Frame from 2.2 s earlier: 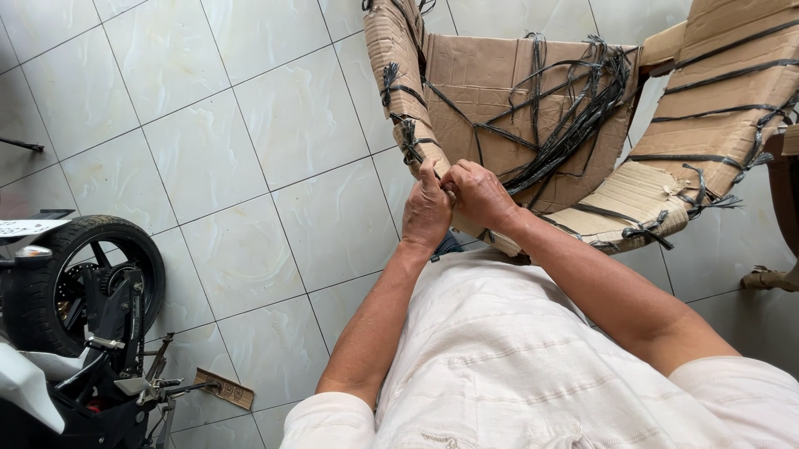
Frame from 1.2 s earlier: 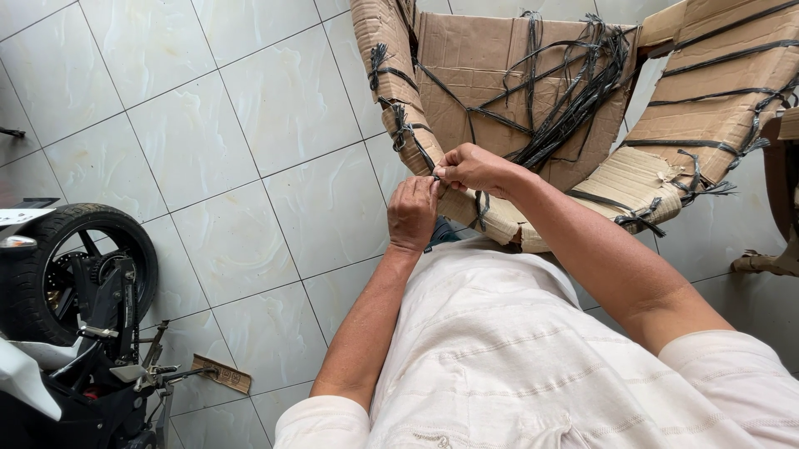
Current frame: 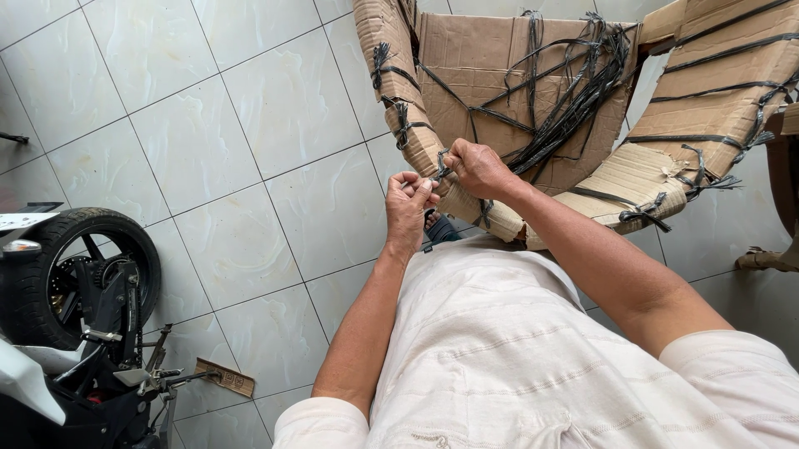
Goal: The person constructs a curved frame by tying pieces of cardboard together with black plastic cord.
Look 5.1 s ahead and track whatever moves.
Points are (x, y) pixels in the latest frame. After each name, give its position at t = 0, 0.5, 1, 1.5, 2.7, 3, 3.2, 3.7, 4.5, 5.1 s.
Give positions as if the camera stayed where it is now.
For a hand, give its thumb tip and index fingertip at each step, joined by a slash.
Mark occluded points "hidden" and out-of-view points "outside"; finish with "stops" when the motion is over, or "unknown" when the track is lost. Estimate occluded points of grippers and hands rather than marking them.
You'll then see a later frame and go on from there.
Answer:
black plastic cord piece: hidden hidden hidden hidden (522, 53) (583, 47) (614, 51) (604, 120) (529, 187) (585, 189)
left hand: (429, 182)/(415, 178) (426, 191)/(419, 184) (430, 144)/(388, 141) (419, 139)/(384, 136) (424, 131)/(397, 131) (424, 137)/(394, 138) (421, 134)/(387, 136) (634, 120)/(614, 106) (429, 213)/(438, 225) (487, 231)/(499, 254)
right hand: (445, 160)/(453, 165) (443, 159)/(457, 165) (491, 180)/(486, 187) (552, 148)/(547, 148) (534, 52)/(537, 55) (582, 44)/(579, 40) (626, 48)/(622, 43) (611, 117)/(606, 116) (637, 151)/(633, 160) (691, 133)/(687, 140)

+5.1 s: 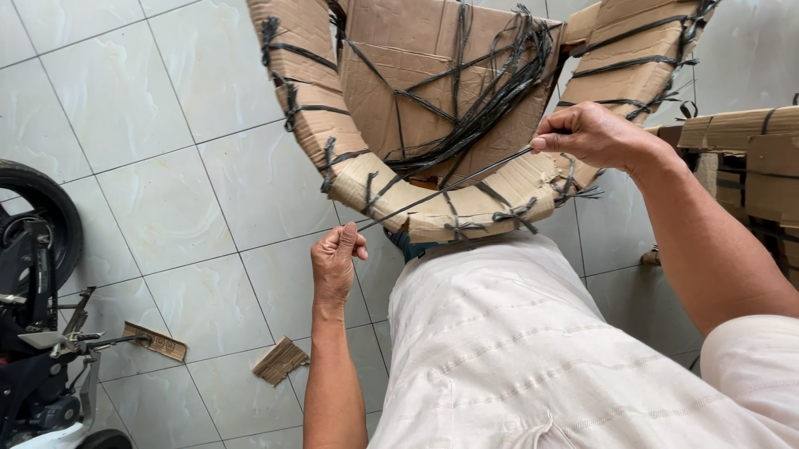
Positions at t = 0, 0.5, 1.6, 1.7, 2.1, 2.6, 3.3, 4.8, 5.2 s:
black plastic cord piece: (443, 190) (498, 152) (503, 156) (503, 154) (518, 153) (501, 167) (511, 144) (568, 198) (546, 181)
left hand: (351, 222)/(363, 245) (418, 208)/(423, 220) (445, 266)/(447, 270) (462, 267)/(461, 271) (531, 229)/(526, 230) (548, 221)/(537, 221) (548, 228)/(561, 243) (571, 191)/(568, 189) (550, 194)/(550, 192)
right hand: (537, 145)/(536, 152) (580, 93)/(592, 105) (529, 129)/(528, 127) (520, 133)/(518, 132) (517, 150)/(519, 149) (502, 158)/(502, 163) (522, 124)/(532, 120) (560, 193)/(559, 196) (537, 162)/(540, 162)

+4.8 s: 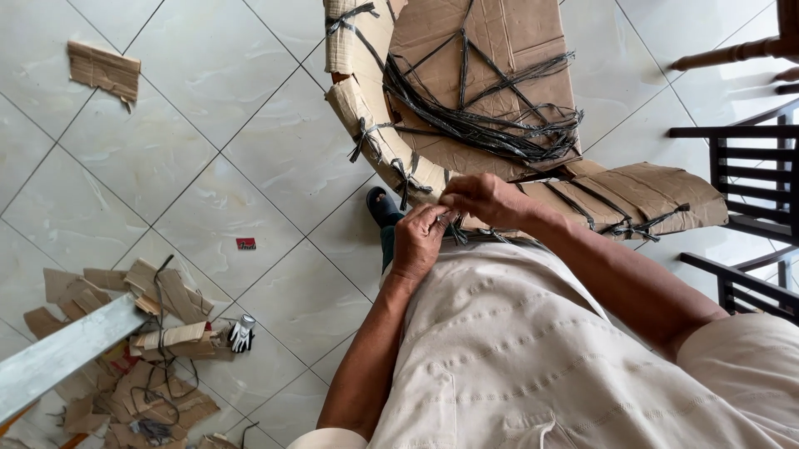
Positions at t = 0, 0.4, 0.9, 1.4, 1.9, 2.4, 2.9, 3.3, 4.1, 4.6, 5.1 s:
black plastic cord piece: (446, 212) (450, 189) (430, 195) (430, 196) (431, 201) (440, 204) (438, 198) (446, 190) (441, 193) (436, 195) (429, 193)
left hand: (453, 211)/(453, 208) (441, 198)/(442, 199) (432, 194)/(438, 210) (420, 188)/(436, 201) (424, 189)/(420, 182) (447, 208)/(436, 212) (425, 223)/(419, 231) (429, 211)/(434, 215) (443, 196)/(440, 197) (431, 192)/(432, 195) (426, 199)/(417, 185)
right hand: (447, 200)/(443, 204) (463, 171)/(465, 175) (441, 211)/(432, 193) (439, 209)/(435, 204) (434, 212)/(439, 213) (440, 203)/(438, 207) (443, 185)/(448, 187) (459, 176)/(464, 177) (442, 186)/(437, 187) (442, 193)/(445, 194) (437, 199)/(440, 195)

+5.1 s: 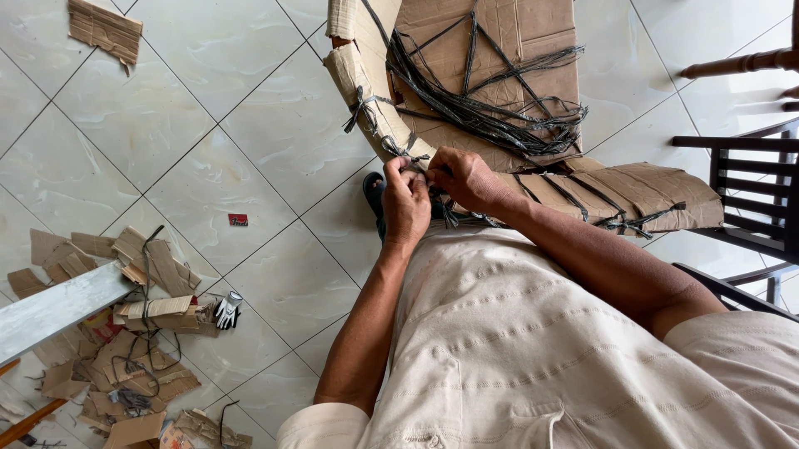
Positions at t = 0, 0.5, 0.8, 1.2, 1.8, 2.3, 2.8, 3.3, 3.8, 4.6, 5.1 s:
left hand: (420, 177)/(411, 161) (429, 186)/(413, 161) (423, 187)/(415, 162) (421, 185)/(423, 180) (429, 181)/(425, 177) (419, 189)/(417, 192) (392, 223)/(383, 215) (351, 223)/(345, 221) (251, 290)/(255, 292) outside outside
right hand: (430, 178)/(434, 174) (430, 177)/(431, 179) (427, 181)/(433, 181) (431, 178)/(432, 182) (430, 175)/(431, 181) (434, 170)/(436, 171) (476, 171)/(472, 172) (478, 179)/(476, 171) (466, 165)/(474, 163) (477, 164)/(479, 162) (480, 157)/(480, 161)

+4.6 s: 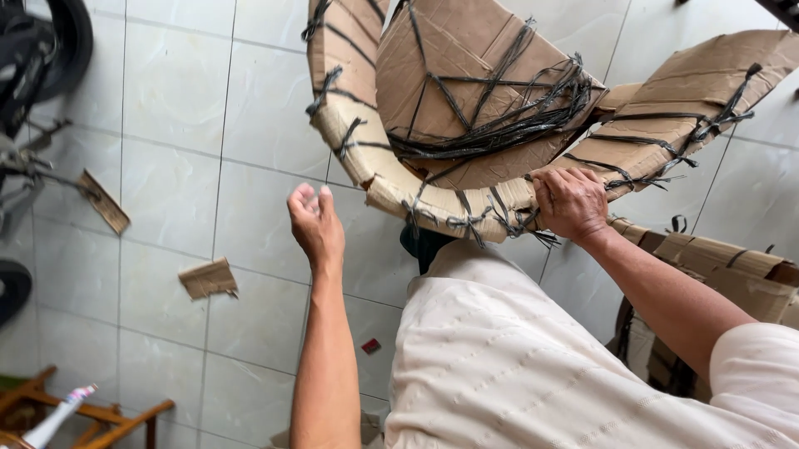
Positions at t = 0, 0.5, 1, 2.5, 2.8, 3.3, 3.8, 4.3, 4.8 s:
long black plastic cord piece: hidden hidden hidden (541, 56) (468, 65) (365, 76) (453, 102) (491, 138) (496, 167)
left hand: (325, 191)/(310, 190) (351, 83)/(300, 58) (330, 83)/(295, 57) (336, 81)/(302, 59) (335, 83)/(291, 38) (372, 83)/(380, 102) (361, 82)/(361, 94) (336, 39)/(325, 66) (343, 101)/(336, 118)
right hand: (535, 182)/(535, 179) (533, 175)/(535, 177) (522, 149)/(525, 157) (529, 97)/(529, 74) (458, 127)/(456, 95) (381, 143)/(384, 132) (527, 114)/(511, 113) (640, 206)/(622, 197) (632, 231)/(668, 241)

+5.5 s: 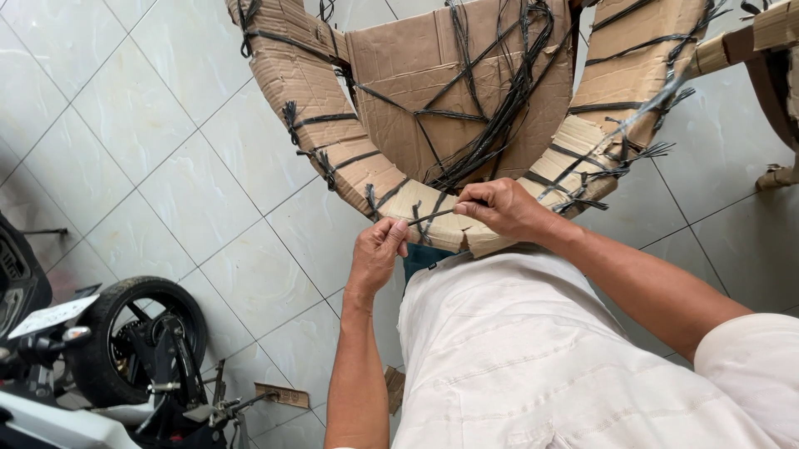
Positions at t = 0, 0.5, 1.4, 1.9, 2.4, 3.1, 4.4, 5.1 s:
long black plastic cord piece: (499, 200) (459, 99) (364, 109) (316, 81) (296, 78) (260, 82) (268, 82) (268, 83)
left hand: (403, 219)/(413, 237) (283, 170)/(295, 173) (327, 134)/(332, 136) (234, 120)/(246, 127) (272, 87)/(278, 84) (263, 77)/(279, 92) stops
right hand: (455, 203)/(455, 211) (431, 91)/(428, 95) (346, 93)/(344, 99) (373, 72)/(380, 89) (303, 83)/(317, 97) (259, 71)/(268, 70) (268, 97)/(262, 71) (263, 87)/(258, 84)

